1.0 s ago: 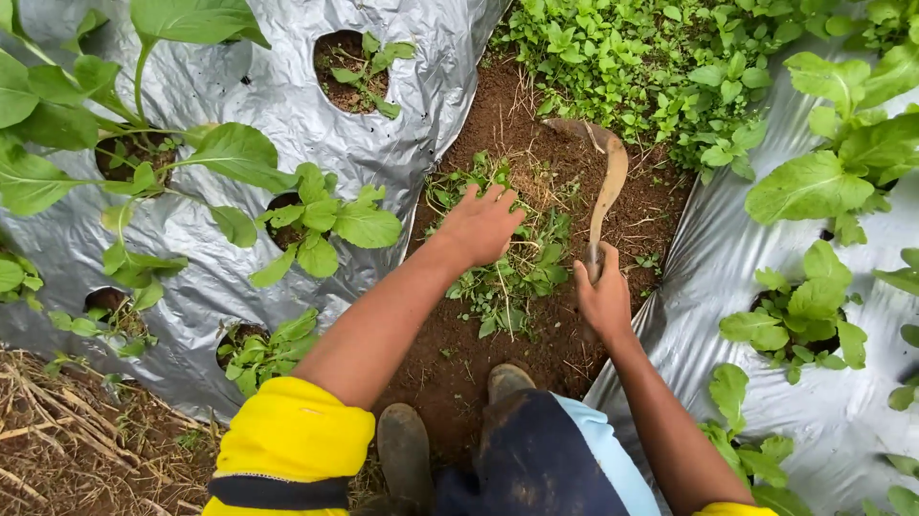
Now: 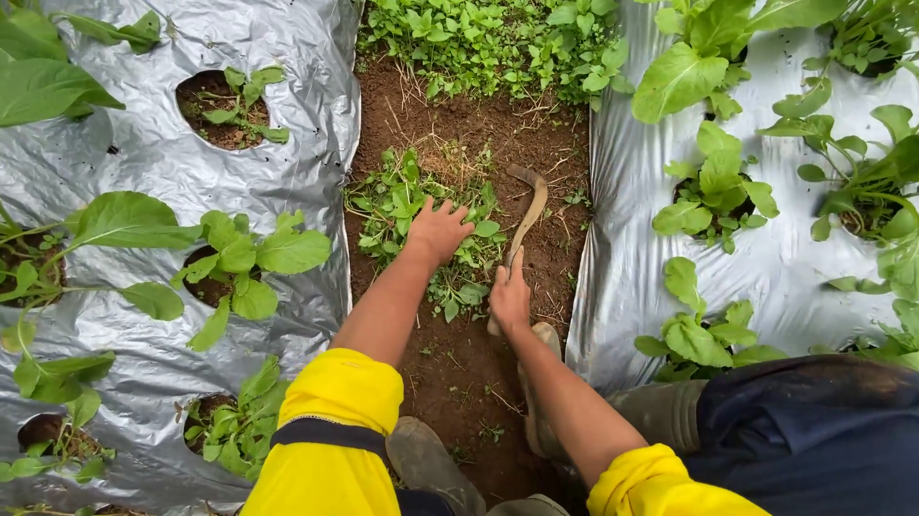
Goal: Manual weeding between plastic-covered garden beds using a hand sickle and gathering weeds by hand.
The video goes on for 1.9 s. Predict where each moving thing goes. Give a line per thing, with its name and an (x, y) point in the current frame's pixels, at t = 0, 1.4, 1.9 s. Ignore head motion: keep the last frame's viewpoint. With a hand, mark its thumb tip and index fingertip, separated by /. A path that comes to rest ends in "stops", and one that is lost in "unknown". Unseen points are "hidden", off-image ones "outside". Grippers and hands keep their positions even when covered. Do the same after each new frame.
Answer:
curved hand sickle: (528, 218) (528, 231) (480, 230)
left hand: (449, 252)/(468, 228) (435, 236)/(441, 216) (430, 235)/(405, 171)
right hand: (505, 270)/(520, 253) (491, 274)/(510, 259) (452, 268)/(471, 253)

